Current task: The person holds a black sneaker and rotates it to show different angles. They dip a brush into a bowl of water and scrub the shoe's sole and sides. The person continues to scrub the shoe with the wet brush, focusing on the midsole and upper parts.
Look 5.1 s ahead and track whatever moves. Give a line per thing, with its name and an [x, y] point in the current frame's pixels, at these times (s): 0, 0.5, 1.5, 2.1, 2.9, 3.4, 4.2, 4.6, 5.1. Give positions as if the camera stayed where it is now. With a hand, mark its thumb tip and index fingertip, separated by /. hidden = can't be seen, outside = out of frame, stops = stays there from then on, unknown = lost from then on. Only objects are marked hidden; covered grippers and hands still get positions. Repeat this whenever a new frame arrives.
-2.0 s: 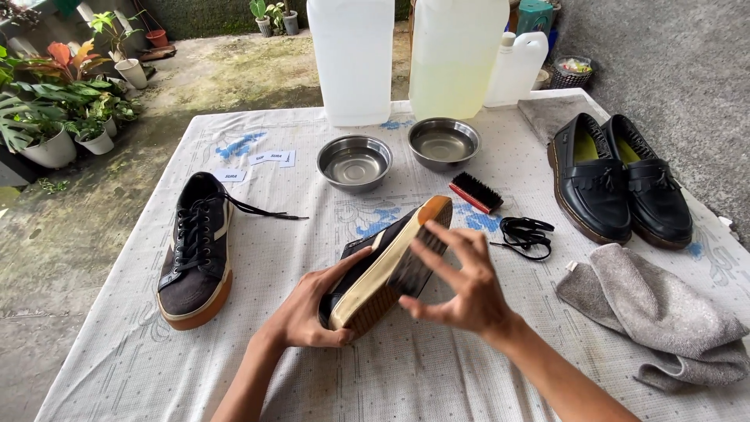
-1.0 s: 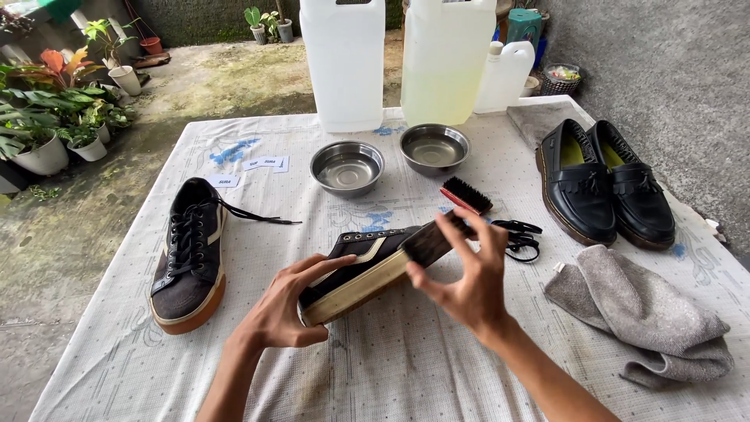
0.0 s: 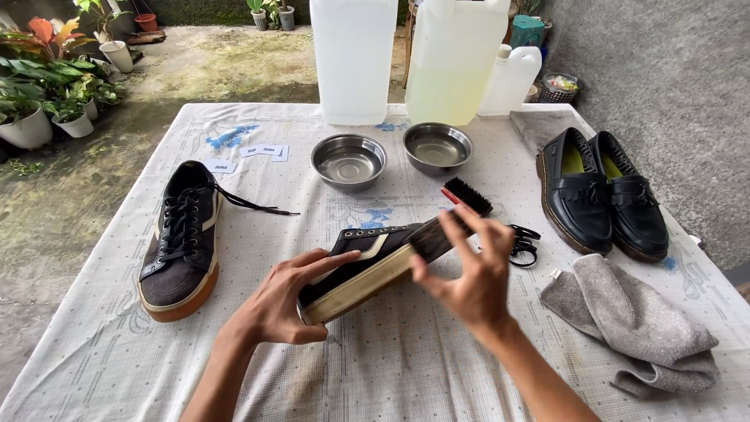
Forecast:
dark-backed scrub brush with white bristles: [441, 236] [416, 254] [434, 247] [431, 248] [447, 237] [435, 242] [436, 239] [444, 237] [435, 244]
right hand: [410, 261]/[442, 213] [389, 287]/[414, 232] [410, 280]/[433, 225] [412, 284]/[431, 229] [428, 266]/[448, 215] [415, 272]/[432, 224] [416, 272]/[436, 219] [426, 265]/[444, 216] [416, 280]/[431, 227]

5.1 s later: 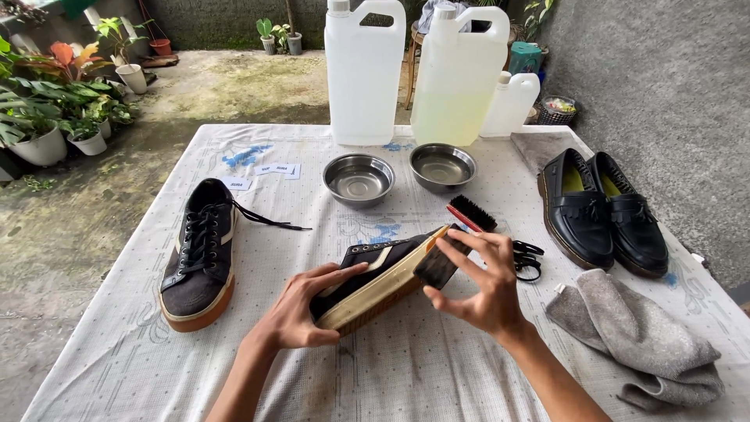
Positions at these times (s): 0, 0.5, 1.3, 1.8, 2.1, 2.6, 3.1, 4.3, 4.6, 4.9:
dark-backed scrub brush with white bristles: [443, 259] [440, 254] [476, 229] [481, 235] [477, 231] [478, 232] [464, 246] [475, 233] [473, 231] [457, 250]
left hand: [335, 339]/[370, 262] [341, 339]/[373, 266] [347, 338]/[376, 265] stops
right hand: [425, 293]/[439, 243] [426, 293]/[438, 238] [472, 243]/[474, 218] [476, 245]/[475, 222] [465, 247]/[478, 214] [465, 249]/[478, 215] [460, 272]/[458, 232] [460, 252]/[472, 215] [458, 251]/[469, 216] [446, 278]/[450, 235]

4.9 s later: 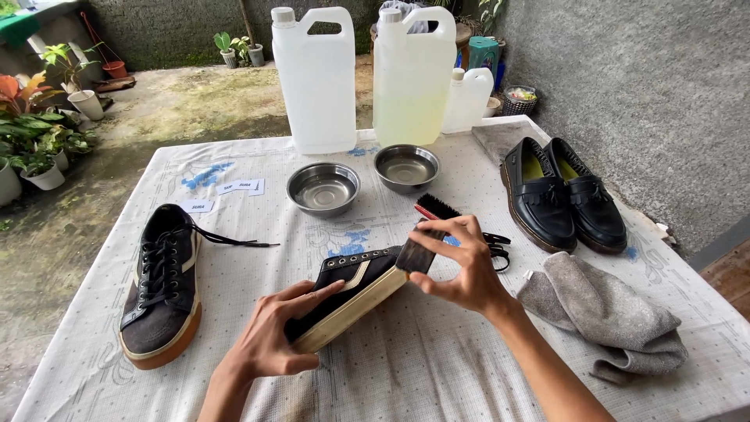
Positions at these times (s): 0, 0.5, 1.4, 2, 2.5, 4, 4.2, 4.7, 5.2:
dark-backed scrub brush with white bristles: [421, 250] [431, 244] [426, 247] [438, 223] [442, 225] [430, 237] [418, 249] [388, 283] [380, 298]
left hand: [314, 362]/[345, 279] [312, 358]/[344, 277] [310, 355]/[341, 276] [307, 348]/[337, 274] [317, 353]/[342, 276] [345, 388]/[352, 288] [349, 389]/[359, 280] [341, 378]/[355, 296] [336, 383]/[355, 299]
right hand: [412, 279]/[413, 236] [434, 267]/[424, 229] [420, 274]/[423, 228] [429, 236]/[437, 209] [439, 229]/[434, 213] [421, 250]/[428, 222] [407, 270]/[414, 229] [374, 314]/[380, 263] [368, 342]/[373, 277]

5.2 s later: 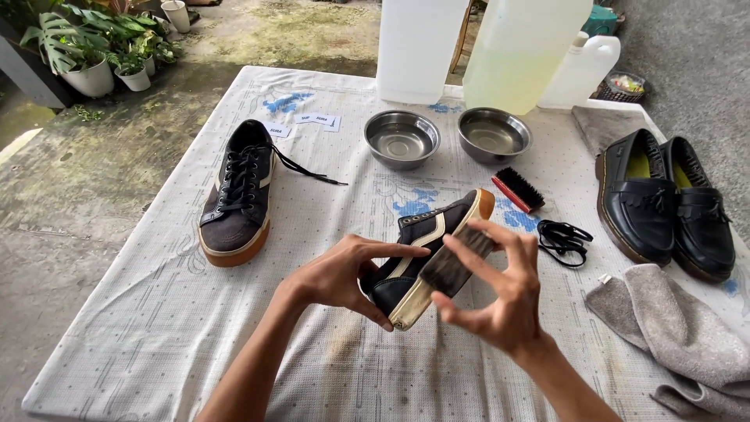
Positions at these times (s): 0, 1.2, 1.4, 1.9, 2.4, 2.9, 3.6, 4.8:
black sneaker without laces: [427, 254] [420, 252] [423, 253] [423, 252] [422, 252] [421, 250] [413, 235] [411, 227]
dark-backed scrub brush with white bristles: [455, 260] [427, 285] [438, 275] [438, 273] [444, 264] [438, 280] [469, 251] [461, 264]
left hand: [393, 328]/[427, 255] [385, 326]/[420, 255] [385, 331]/[422, 257] [385, 327]/[424, 255] [384, 326]/[422, 252] [384, 326]/[421, 251] [406, 314]/[420, 233] [437, 304]/[417, 222]
right hand: [432, 299]/[451, 238] [402, 327]/[414, 261] [414, 321]/[427, 254] [417, 313]/[430, 247] [418, 305]/[437, 243] [411, 324]/[431, 262] [450, 271]/[474, 228] [427, 295]/[453, 241]

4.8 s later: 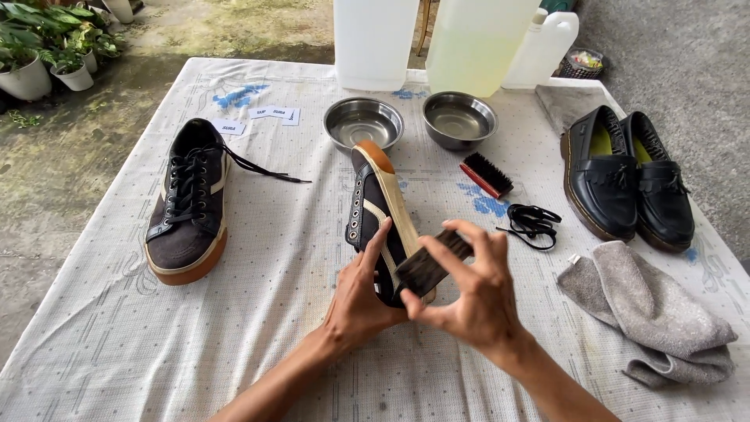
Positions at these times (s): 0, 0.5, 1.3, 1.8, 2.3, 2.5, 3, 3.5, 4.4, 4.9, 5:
dark-backed scrub brush with white bristles: [432, 261] [460, 240] [439, 261] [447, 256] [437, 278] [460, 258] [462, 261] [474, 251] [472, 248] [465, 261] [435, 284]
left hand: [412, 303]/[385, 219] [423, 302]/[381, 219] [416, 305]/[379, 221] [425, 312]/[406, 226] [401, 276]/[383, 212] [397, 277]/[398, 207] [399, 285]/[397, 211] [400, 292]/[394, 213] stops
right hand: [400, 298]/[424, 238] [426, 268]/[451, 220] [410, 292]/[432, 241] [419, 290]/[440, 234] [414, 320]/[427, 258] [431, 288]/[452, 236] [430, 292]/[457, 237] [444, 283]/[467, 236] [443, 283]/[475, 226] [439, 300]/[467, 237] [418, 332]/[434, 267]

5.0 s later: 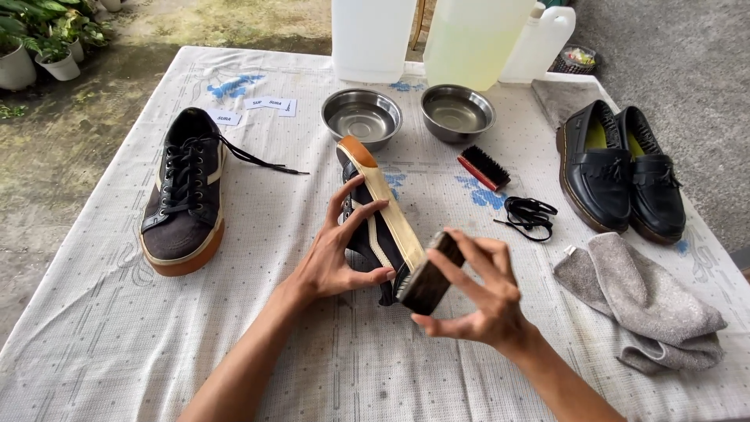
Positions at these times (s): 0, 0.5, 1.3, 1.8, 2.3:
dark-backed scrub brush with white bristles: [432, 274] [433, 253] [419, 220] [399, 182] [474, 190]
left hand: [394, 283]/[388, 203] [396, 284]/[390, 205] [397, 288]/[372, 176] [393, 288]/[356, 173] [394, 287]/[358, 172]
right hand: [415, 321]/[431, 258] [409, 288]/[437, 230] [398, 252]/[427, 202] [376, 208]/[403, 166] [510, 181]/[478, 182]

